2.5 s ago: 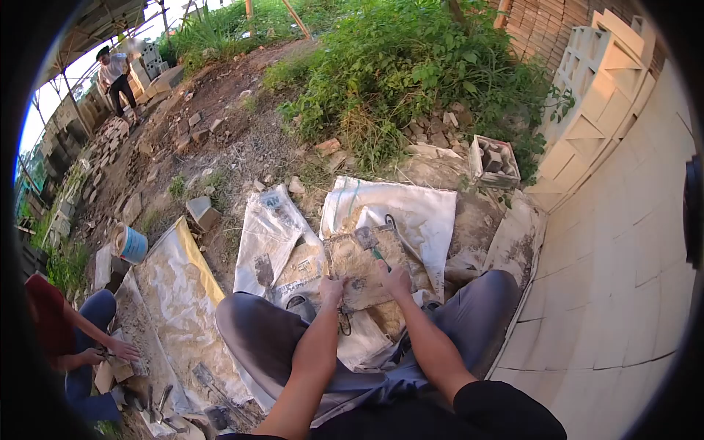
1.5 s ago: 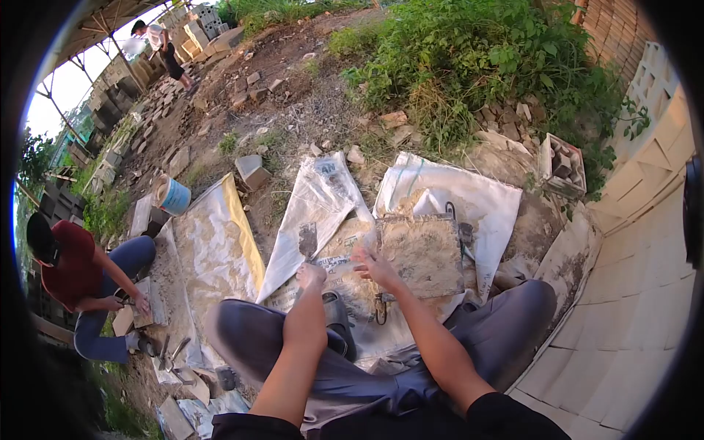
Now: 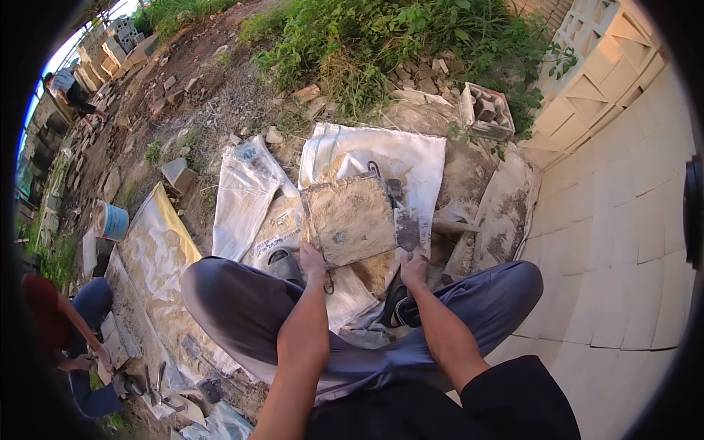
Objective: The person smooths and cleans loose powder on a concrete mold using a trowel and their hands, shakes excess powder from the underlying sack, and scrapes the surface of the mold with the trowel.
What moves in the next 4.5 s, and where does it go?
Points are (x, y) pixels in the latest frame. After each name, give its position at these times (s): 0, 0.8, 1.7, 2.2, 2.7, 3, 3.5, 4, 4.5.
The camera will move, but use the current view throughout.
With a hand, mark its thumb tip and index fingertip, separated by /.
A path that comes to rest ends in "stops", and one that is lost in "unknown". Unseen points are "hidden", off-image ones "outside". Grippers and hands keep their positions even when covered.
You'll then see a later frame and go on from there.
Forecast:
flat metal trowel: (408, 234) (397, 214) (384, 193) (347, 205) (336, 230) (334, 236) (336, 246) (392, 230) (327, 234)
left hand: (308, 240)/(303, 241) (293, 239)/(308, 232) (291, 215)/(299, 215) (289, 229)/(300, 221) (297, 224)/(307, 222) (300, 233)/(313, 231) (300, 232)/(311, 234) (298, 236)/(311, 235) (296, 238)/(310, 235)
right hand: (404, 252)/(409, 256) (389, 232)/(396, 235) (376, 207)/(382, 212) (348, 227)/(355, 229) (340, 250)/(348, 252) (342, 256)/(350, 256) (341, 264)/(348, 266) (389, 253)/(395, 258) (336, 254)/(343, 255)

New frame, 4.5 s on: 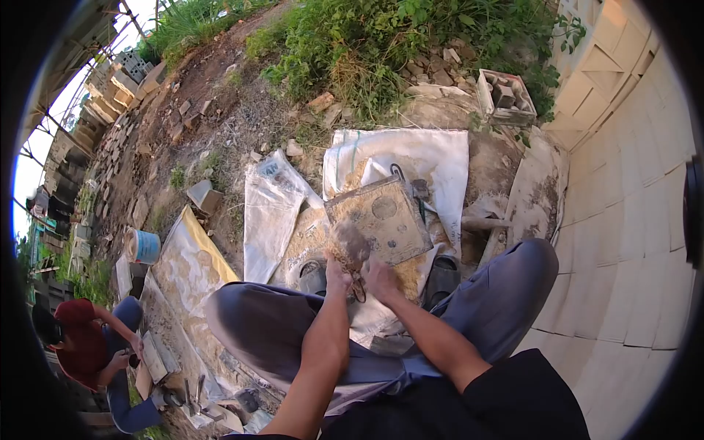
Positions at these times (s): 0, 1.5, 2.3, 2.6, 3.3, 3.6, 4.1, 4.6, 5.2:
flat metal trowel: (354, 244) (417, 191) (377, 223) (385, 247) (353, 225) (361, 246) (375, 270) (376, 228) (395, 277)
left hand: (325, 249)/(339, 244) (381, 212)/(375, 193) (372, 230)/(368, 212) (381, 256)/(378, 237) (352, 241)/(344, 218) (358, 263)/(353, 236) (371, 282)/(371, 262) (372, 244)/(372, 222) (385, 290)/(384, 270)
right hand: (364, 264)/(372, 264) (418, 204)/(421, 206) (378, 250)/(382, 228) (384, 278)/(389, 256) (350, 254)/(362, 231) (356, 274)/(371, 250) (375, 298)/(382, 274) (377, 256)/(383, 234) (397, 304)/(401, 280)

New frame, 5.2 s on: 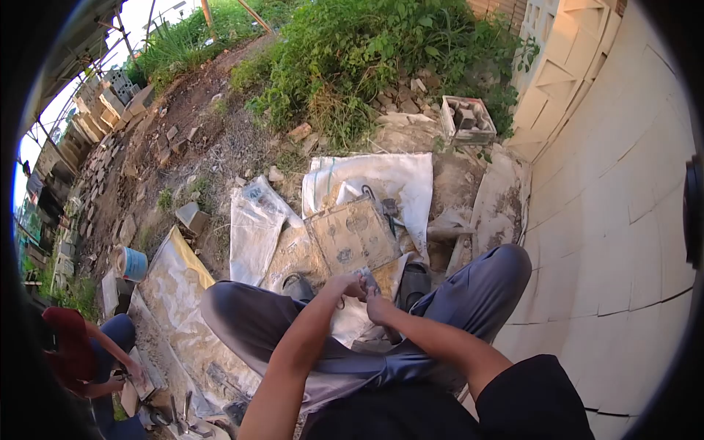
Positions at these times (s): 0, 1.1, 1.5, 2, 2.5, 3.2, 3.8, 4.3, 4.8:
flat metal trowel: (370, 283) (375, 265) (381, 257) (372, 230) (392, 272) (385, 225) (403, 222) (395, 209) (496, 249)
left hand: (361, 295)/(360, 278) (367, 270)/(364, 256) (378, 265)/(373, 242) (372, 245)/(366, 215) (390, 290)/(385, 256) (346, 253)/(324, 240) (385, 239)/(393, 220) (298, 177)/(297, 184) (320, 143)/(309, 155)
right hand: (372, 305)/(375, 284) (378, 286)/(384, 263) (384, 281)/(389, 260) (377, 249)/(384, 229) (400, 291)/(405, 270) (382, 235)/(391, 234) (385, 207)/(388, 208) (396, 175)/(394, 180) (458, 205)/(461, 221)

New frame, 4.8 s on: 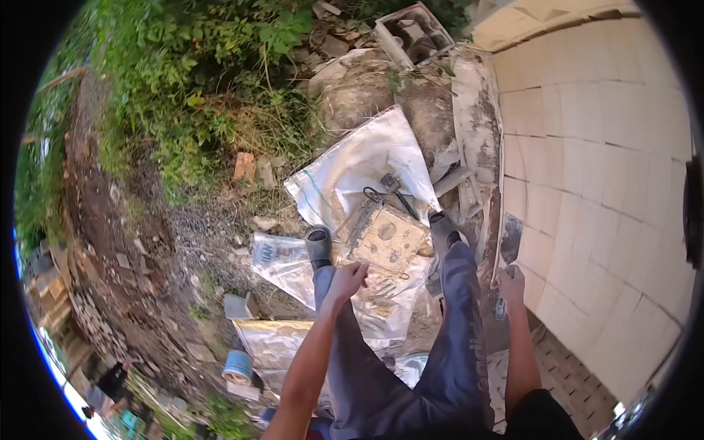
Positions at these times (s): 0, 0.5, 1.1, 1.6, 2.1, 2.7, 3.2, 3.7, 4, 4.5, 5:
flat metal trowel: (510, 242) (427, 265) (372, 272) (389, 231) (398, 218) stops
white printed dolomite sack: (372, 295) (372, 295) (372, 295) (372, 295) (372, 295) (345, 293) (356, 299) (355, 298) (356, 302) (329, 306) (334, 327)
left hand: (367, 265)/(364, 275) (242, 301)/(242, 307) (361, 267)/(355, 262) (382, 242)/(377, 242) (342, 257)/(347, 257) (332, 262)/(327, 255) (337, 279)/(333, 277) (329, 294)/(324, 291) (324, 301)/(321, 298) (312, 281)/(310, 279) (349, 281)/(343, 277)
right hand: (496, 267)/(497, 271) (423, 299)/(433, 292) (360, 291)/(363, 292) (368, 246)/(373, 249) (318, 288)/(326, 287) (320, 274)/(326, 279) (328, 302)/(314, 297) (333, 295)/(324, 292) (325, 311)/(321, 310) (302, 372)/(300, 370) (316, 401)/(318, 396)

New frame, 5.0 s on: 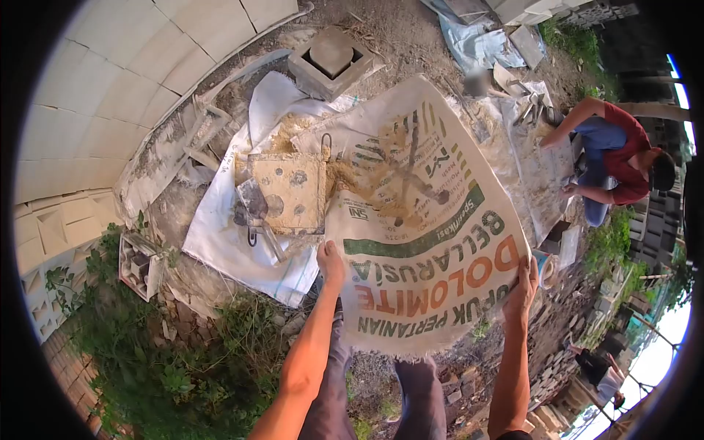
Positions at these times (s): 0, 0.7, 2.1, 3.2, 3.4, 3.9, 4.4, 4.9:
white printed dolomite sack: (418, 220) (410, 208) (402, 181) (402, 181) (402, 181) (402, 181) (402, 181) (409, 183)
left hand: (332, 241)/(335, 245) (357, 271)/(345, 252) (345, 199)/(334, 186) (365, 192)/(353, 182) (350, 201)/(343, 191) (279, 219)/(273, 209) (333, 236)/(329, 232) (341, 224)/(341, 217)
right hand: (525, 259)/(518, 252) (488, 265)/(498, 253) (336, 181)/(329, 173) (369, 187)/(358, 186) (364, 190)/(351, 191) (292, 212)/(286, 206) (337, 225)/(344, 206) (354, 209)/(353, 205)

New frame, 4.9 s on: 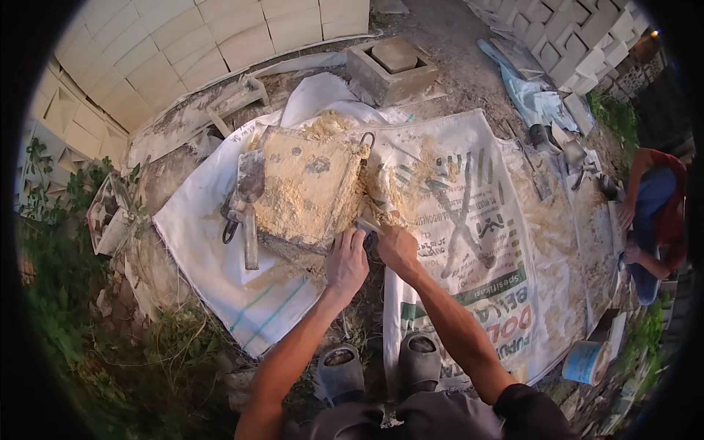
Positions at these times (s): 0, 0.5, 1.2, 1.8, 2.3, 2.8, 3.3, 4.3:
white printed dolomite sack: (453, 242) (453, 235) (459, 238) (460, 244) (463, 248) (436, 230) (439, 237) (429, 249)
left hand: (358, 245)/(362, 232) (372, 207)/(380, 205) (375, 208)/(378, 210) (389, 232)/(388, 222) (393, 203)/(396, 205) (349, 108)/(343, 112) (396, 123)/(396, 118) (359, 94)/(350, 96)
right hand: (383, 236)/(382, 233) (394, 236)/(394, 239) (422, 255)/(420, 256) (441, 290)/(439, 291) (457, 301)/(455, 301) (366, 252)/(379, 223) (490, 211)/(501, 200) (452, 125)/(455, 137)

